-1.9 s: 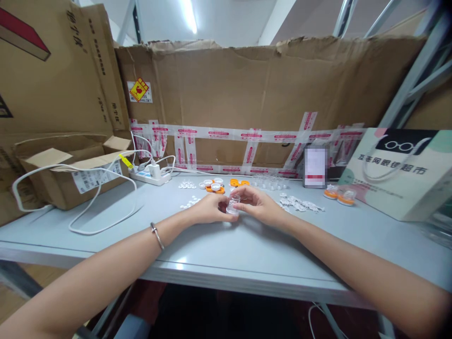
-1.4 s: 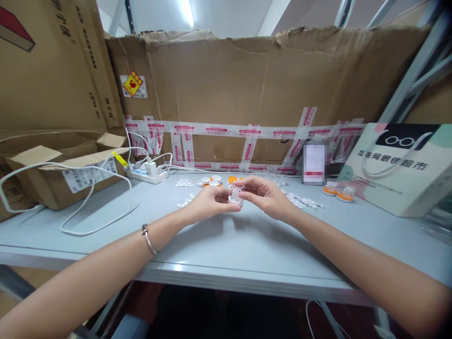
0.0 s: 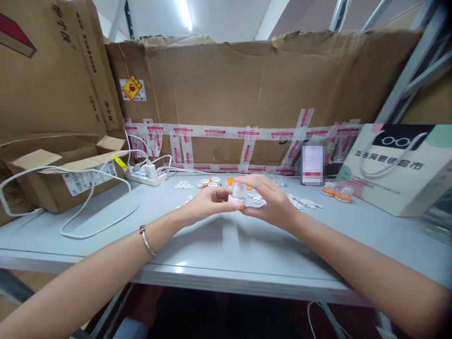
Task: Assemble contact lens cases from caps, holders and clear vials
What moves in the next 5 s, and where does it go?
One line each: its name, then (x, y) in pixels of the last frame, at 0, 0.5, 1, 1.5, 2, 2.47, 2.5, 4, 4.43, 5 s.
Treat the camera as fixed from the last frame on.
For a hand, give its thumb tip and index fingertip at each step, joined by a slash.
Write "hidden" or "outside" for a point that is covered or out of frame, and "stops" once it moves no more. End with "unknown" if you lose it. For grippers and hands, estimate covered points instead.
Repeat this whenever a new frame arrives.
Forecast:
clear lens case with orange cap: (239, 196) (235, 193) (233, 195) (232, 193) (233, 195) (233, 191) (233, 191) (230, 179) stops
left hand: (240, 206)/(244, 203) (238, 202)/(241, 202) (240, 203)/(239, 203) (240, 202)/(233, 198) (242, 203)/(236, 199) (241, 199)/(237, 198) (241, 199)/(237, 198) (232, 187)/(229, 197) (234, 187)/(234, 189) (233, 187)/(230, 196)
right hand: (240, 205)/(234, 183) (242, 205)/(231, 183) (235, 192)/(243, 189) (236, 188)/(239, 187) (235, 191)/(245, 190) (243, 183)/(241, 183) (243, 183)/(241, 183) (237, 187)/(226, 191) (235, 186)/(230, 186) (236, 187)/(230, 189)

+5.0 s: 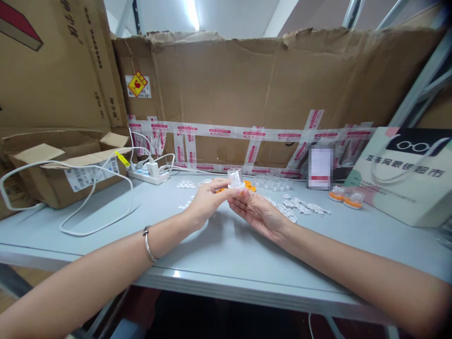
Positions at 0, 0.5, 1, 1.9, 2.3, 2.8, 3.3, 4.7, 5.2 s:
clear lens case with orange cap: (235, 181) (239, 185) (238, 181) (234, 191) (235, 192) (234, 192) (298, 164) (325, 194) (325, 194)
left hand: (240, 189)/(236, 198) (243, 194)/(247, 195) (242, 192)/(246, 193) (234, 188)/(237, 180) (232, 192)/(240, 179) (232, 186)/(235, 175) (225, 177)/(226, 172) (215, 176)/(217, 176) (190, 187)/(195, 188)
right hand: (242, 189)/(236, 191) (250, 193)/(237, 195) (246, 191)/(236, 190) (241, 192)/(233, 193) (241, 191)/(232, 193) (241, 191)/(231, 193) (288, 172)/(292, 168) (310, 173)/(313, 172) (260, 185)/(264, 193)

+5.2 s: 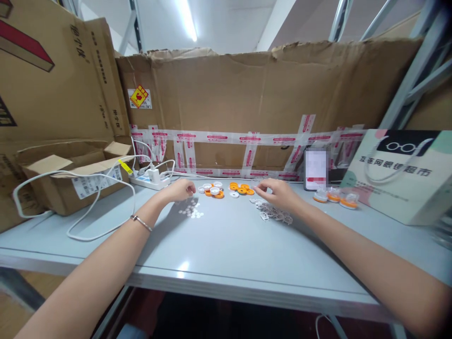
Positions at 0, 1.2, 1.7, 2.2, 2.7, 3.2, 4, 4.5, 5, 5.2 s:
orange round cap: (242, 191) (242, 191) (242, 191) (242, 191) (242, 191) (242, 191) (239, 188) (233, 215) stops
left hand: (189, 192)/(194, 193) (207, 186)/(209, 191) (230, 211)/(234, 207) (169, 191)/(171, 192) (177, 198)/(178, 200) (179, 197)/(177, 200) (180, 196)/(177, 200) (179, 197)/(178, 201) (176, 196)/(176, 201) (175, 195)/(175, 199)
right hand: (255, 188)/(260, 195) (247, 195)/(247, 201) (245, 197)/(242, 202) (252, 210)/(250, 214) (238, 211)/(236, 208) (231, 203)/(232, 202) (242, 186)/(241, 189) (243, 205)/(237, 212) (233, 206)/(232, 203) (231, 208)/(231, 210)

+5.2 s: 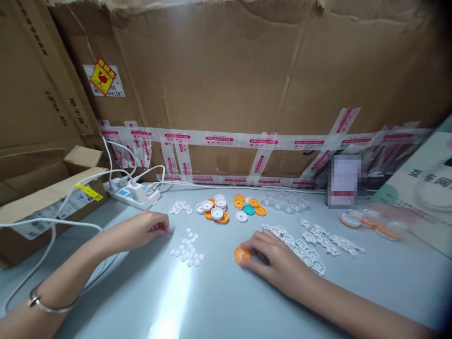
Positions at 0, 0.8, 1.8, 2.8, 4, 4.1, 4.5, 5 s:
orange round cap: (242, 255) (241, 259) (242, 262) (238, 256) (239, 257) (239, 257) (238, 245) (238, 245)
left hand: (163, 230)/(163, 235) (167, 230)/(165, 235) (239, 256)/(242, 261) (229, 260)/(242, 256) (231, 263)/(246, 260) (232, 264)/(247, 260) (230, 254)/(244, 249) (230, 253)/(246, 246)
right hand: (242, 260)/(241, 257) (242, 264)/(244, 259) (244, 270)/(243, 260) (241, 265)/(235, 254) (244, 265)/(238, 259) (244, 265)/(238, 260) (240, 252)/(237, 245) (241, 251)/(237, 247)

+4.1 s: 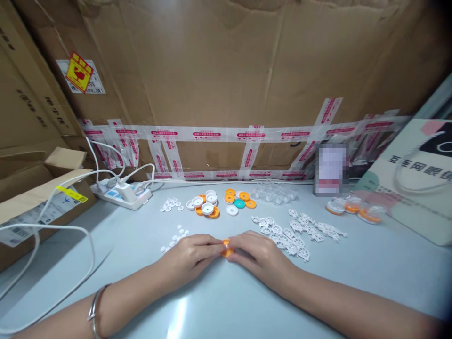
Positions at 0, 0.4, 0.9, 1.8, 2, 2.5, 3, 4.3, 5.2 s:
orange round cap: (227, 249) (226, 237) (227, 237) (227, 238) (227, 237) (228, 243) (228, 246) (228, 255) (228, 248)
left hand: (219, 256)/(234, 251) (217, 246)/(231, 241) (217, 246)/(233, 238) (217, 247)/(232, 243) (219, 250)/(232, 243) (182, 218)/(183, 221) (182, 227)/(184, 228) (214, 257)/(225, 263) (190, 225)/(193, 228)
right hand: (231, 257)/(226, 251) (228, 244)/(225, 238) (229, 243)/(226, 240) (229, 245)/(227, 245) (230, 244)/(227, 245) (233, 253)/(229, 236) (235, 254)/(226, 241) (231, 265)/(224, 251) (233, 255)/(226, 246)

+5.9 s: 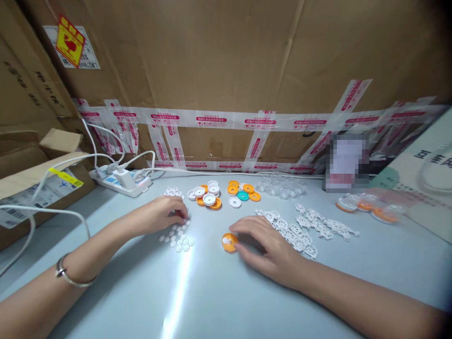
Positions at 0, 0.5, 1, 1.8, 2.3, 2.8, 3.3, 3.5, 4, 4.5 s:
tiny white gear: hidden hidden (234, 269) (231, 239) stops
left hand: (187, 219)/(187, 222) (203, 237)/(212, 238) (226, 280)/(239, 278) (220, 245)/(229, 244) (219, 246)/(228, 244) (220, 246)/(228, 245) (221, 248)/(230, 248) (219, 241)/(227, 239) (205, 206)/(207, 207) (206, 205)/(208, 206)
right hand: (239, 244)/(230, 236) (253, 254)/(242, 253) (248, 282)/(235, 275) (241, 245)/(232, 244) (241, 248)/(230, 245) (242, 247)/(232, 247) (242, 249)/(239, 252) (240, 245)/(231, 246) (241, 242)/(234, 241) (242, 238)/(236, 231)

